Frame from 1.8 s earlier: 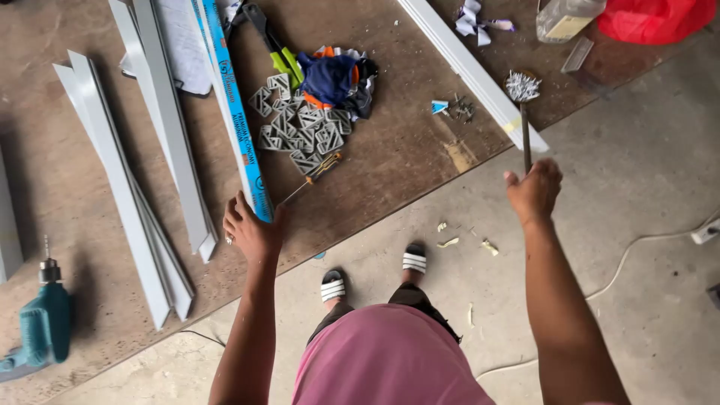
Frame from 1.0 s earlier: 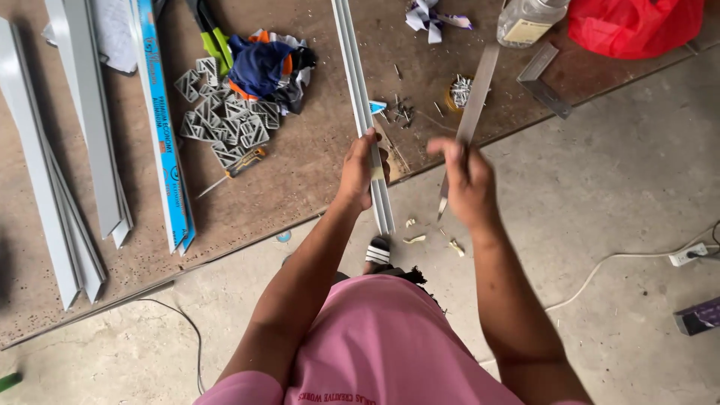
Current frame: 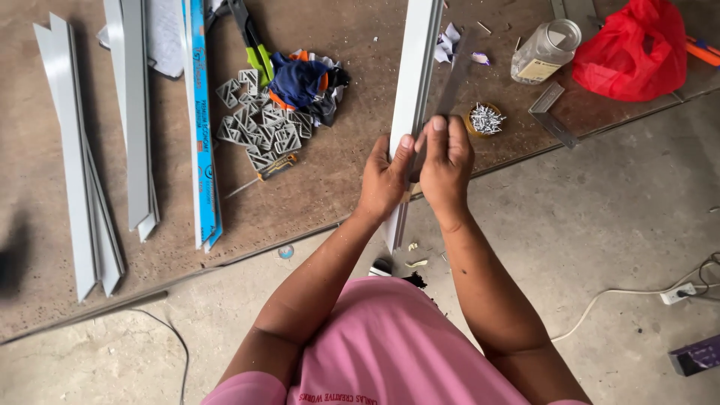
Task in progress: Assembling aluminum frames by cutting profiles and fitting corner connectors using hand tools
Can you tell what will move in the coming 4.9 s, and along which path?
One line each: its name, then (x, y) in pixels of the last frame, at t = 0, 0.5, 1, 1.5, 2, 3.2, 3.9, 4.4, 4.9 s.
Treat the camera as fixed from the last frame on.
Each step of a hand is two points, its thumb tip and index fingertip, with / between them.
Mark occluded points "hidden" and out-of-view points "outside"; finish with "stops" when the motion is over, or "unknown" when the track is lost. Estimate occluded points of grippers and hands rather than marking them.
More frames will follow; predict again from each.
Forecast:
flat metal hand file: (441, 113) (411, 183) (323, 247) (285, 299) (421, 302) (536, 294) (463, 242) (401, 231) (400, 186)
mitred aluminum profile with blue film: (408, 96) (314, 52) (330, 113) (291, 94) (219, 79) (297, 198) (303, 104) (341, 143) (370, 131)
mitred aluminum profile with blue film: (421, 96) (322, 54) (301, 112) (264, 104) (181, 81) (302, 197) (317, 116) (348, 164) (374, 149)
strip of masking tape: (405, 197) (334, 154) (324, 221) (344, 226) (432, 262) hidden hidden hidden hidden
strip of masking tape: hidden hidden hidden hidden hidden (553, 284) (351, 272) (330, 309) (324, 279)
left hand: (408, 134)/(407, 146) (289, 78)/(301, 95) (285, 201)/(271, 160) (265, 158)/(249, 145) (192, 183)/(195, 171) (225, 215)/(269, 183) (339, 168)/(311, 130) (337, 185)/(353, 157) (366, 174)/(360, 170)
right hand: (441, 118)/(424, 136) (383, 201)/(390, 189) (293, 250)/(306, 257) (296, 274)/(298, 283) (414, 314)/(416, 320) (498, 294)/(550, 303) (448, 272)/(423, 270) (404, 218)/(406, 212) (380, 194)/(394, 192)

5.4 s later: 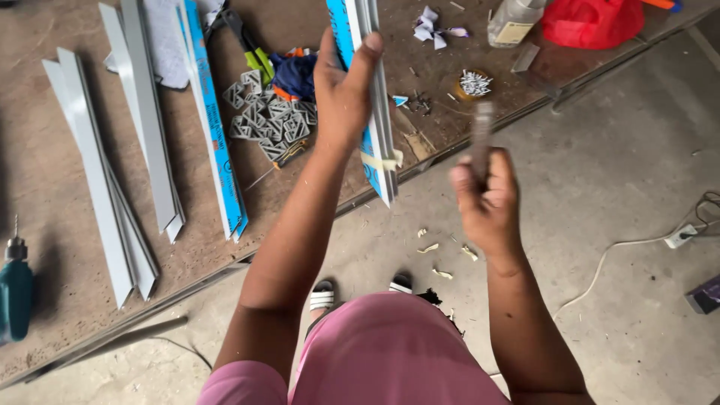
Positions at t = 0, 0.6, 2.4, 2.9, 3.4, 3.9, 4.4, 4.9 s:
flat metal hand file: (480, 158) (405, 226) (531, 267) (506, 257) (402, 216) (325, 227) (351, 193) (417, 202)
mitred aluminum profile with blue film: (354, 56) (371, 28) (337, 42) (322, 67) (256, 61) (230, 56) (279, 75) (310, 39)
mitred aluminum profile with blue film: (370, 56) (388, 23) (324, 74) (326, 78) stops
strip of masking tape: (380, 161) (404, 165) hidden hidden hidden (526, 206) stops
left hand: (375, 40)/(364, 47) (411, 16)/(382, 43) (374, 137)/(377, 140) (351, 148)/(346, 152) (276, 73)/(276, 76) (245, 63)/(248, 73) (300, 83)/(299, 94) (285, 35)/(334, 66)
right hand: (458, 169)/(467, 170) (406, 190)/(406, 184) (525, 270)/(531, 280) (505, 264)/(506, 273) (411, 234)/(401, 222) (335, 250)/(322, 255) (348, 194)/(349, 209) (440, 230)/(418, 212)

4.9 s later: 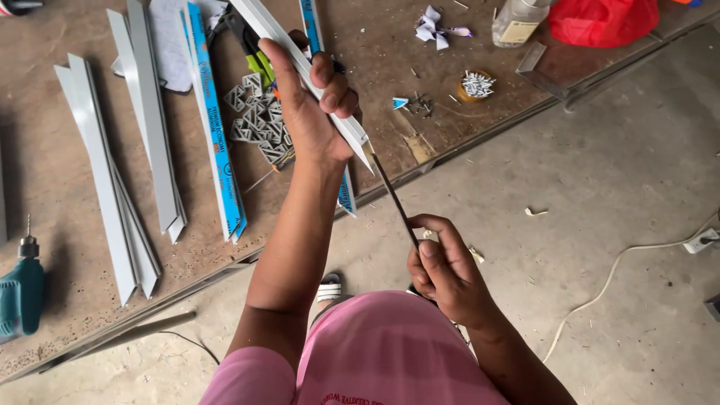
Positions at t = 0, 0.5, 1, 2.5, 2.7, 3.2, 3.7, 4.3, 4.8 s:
flat metal hand file: (403, 216) (425, 216) (439, 211) (608, 143) (543, 220) (479, 128) (425, 240) (424, 219) (426, 213)
mitred aluminum profile with blue film: (290, 54) (335, 53) (385, 59) (569, 19) (476, 229) (430, 80) (344, 82) (331, 67) (300, 77)
left hand: (264, 51)/(315, 81) (314, 48)/(359, 86) (392, 46)/(400, 59) (409, 185)/(394, 167) (348, 225)/(352, 205) (418, 192)/(424, 167) (362, 69)/(355, 86) (360, 75)/(356, 84) (298, 58)/(312, 79)
right hand: (424, 246)/(405, 226) (445, 243)/(448, 256) (448, 204)/(451, 224) (556, 171)/(587, 179) (537, 231)/(557, 230) (443, 148)/(445, 163) (441, 269)/(437, 249) (431, 241)/(441, 237) (443, 248)/(434, 223)

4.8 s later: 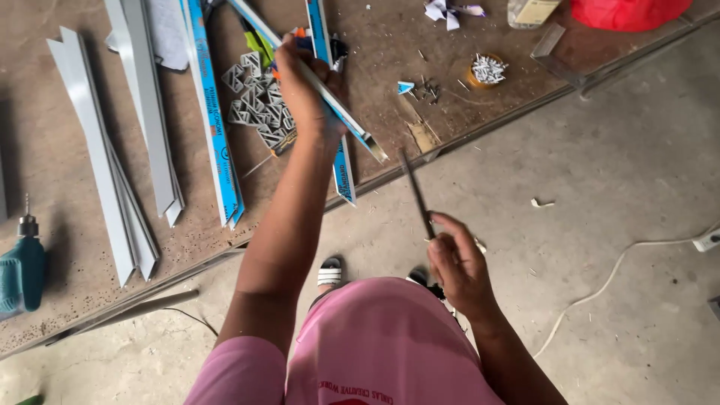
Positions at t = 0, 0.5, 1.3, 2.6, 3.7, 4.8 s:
flat metal hand file: (421, 207) (403, 201) (405, 207) (464, 238) (476, 199) (487, 218)
mitred aluminum profile with blue film: (292, 58) (304, 54) (337, 63) (278, 74) stops
mitred aluminum profile with blue film: (327, 79) (327, 79) (327, 79) (344, 75) (440, 54) (452, 8)
left hand: (288, 38)/(304, 62) (299, 28)/(312, 63) (361, 50)/(360, 83) (343, 109)/(356, 122) (458, 65)/(438, 91) outside/(471, 23)
right hand: (436, 245)/(429, 217) (420, 238)/(410, 221) (414, 229)/(406, 224) (470, 274)/(475, 248) (478, 218)/(485, 212) (494, 269)/(490, 239)

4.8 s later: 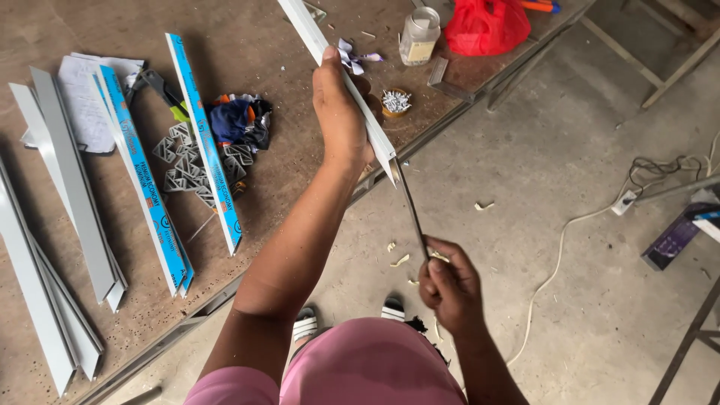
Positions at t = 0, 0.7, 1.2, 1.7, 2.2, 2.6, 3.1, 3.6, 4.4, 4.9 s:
flat metal hand file: (416, 223) (428, 227) (463, 163) (505, 181) (449, 211) (457, 207) (454, 170) (440, 160) (478, 192) (443, 189)
mitred aluminum profile with blue film: (328, 62) (384, 49) (397, 47) (412, 32) (455, 9) outside (437, 18) (419, 21) (427, 36) (447, 36)
left hand: (325, 53)/(350, 70) (398, 54)/(398, 83) (416, 36)/(400, 54) (432, 36)/(410, 25) (464, 26)/outside (454, 10)/outside outside outside outside/(414, 18) outside/(447, 4)
right hand: (433, 265)/(424, 240) (443, 253)/(431, 238) (464, 198)/(468, 180) (474, 215)/(480, 203) (449, 229)/(443, 234) (453, 225)/(448, 229) (450, 202)/(451, 208) (443, 192)/(446, 195) (469, 200)/(463, 194) (450, 192)/(445, 188)

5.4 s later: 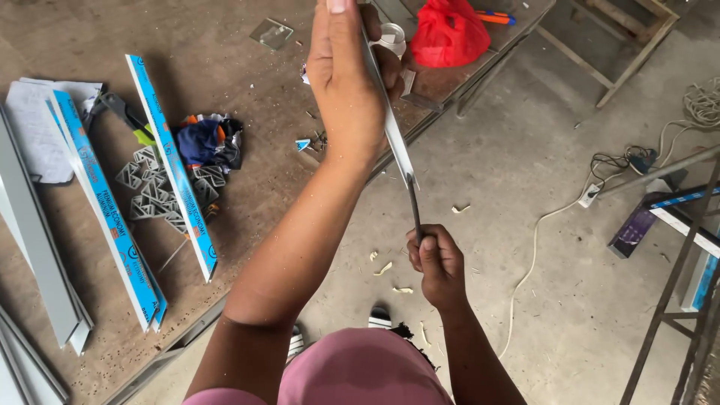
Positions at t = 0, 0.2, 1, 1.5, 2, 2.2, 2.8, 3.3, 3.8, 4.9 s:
flat metal hand file: (415, 214) (417, 207) (408, 215) (409, 220) (404, 231) (394, 233) (406, 275) (478, 285) (442, 189) (397, 233)
mitred aluminum profile with blue film: (369, 56) (379, 64) (336, 61) (336, 64) (317, 60) (325, 58) (330, 59) (365, 260) (400, 111) (295, 72)
left hand: (341, 1)/(366, 21) (351, 9)/(377, 33) (284, 2)/(320, 26) (273, 11)/(311, 28) (264, 6)/(303, 22) (284, 6)/(326, 26) (351, 61)/(340, 29) (302, 223)/(325, 235) (387, 251)/(382, 200) (311, 59)/(303, 79)
right hand: (425, 239)/(410, 240) (426, 231)/(408, 237) (419, 250)/(402, 226) (419, 253)/(401, 229) (426, 270)/(412, 246) (415, 278)/(408, 238) (414, 304)/(408, 285) (457, 321)/(484, 288) (384, 211)/(410, 219) (411, 272)/(401, 258)

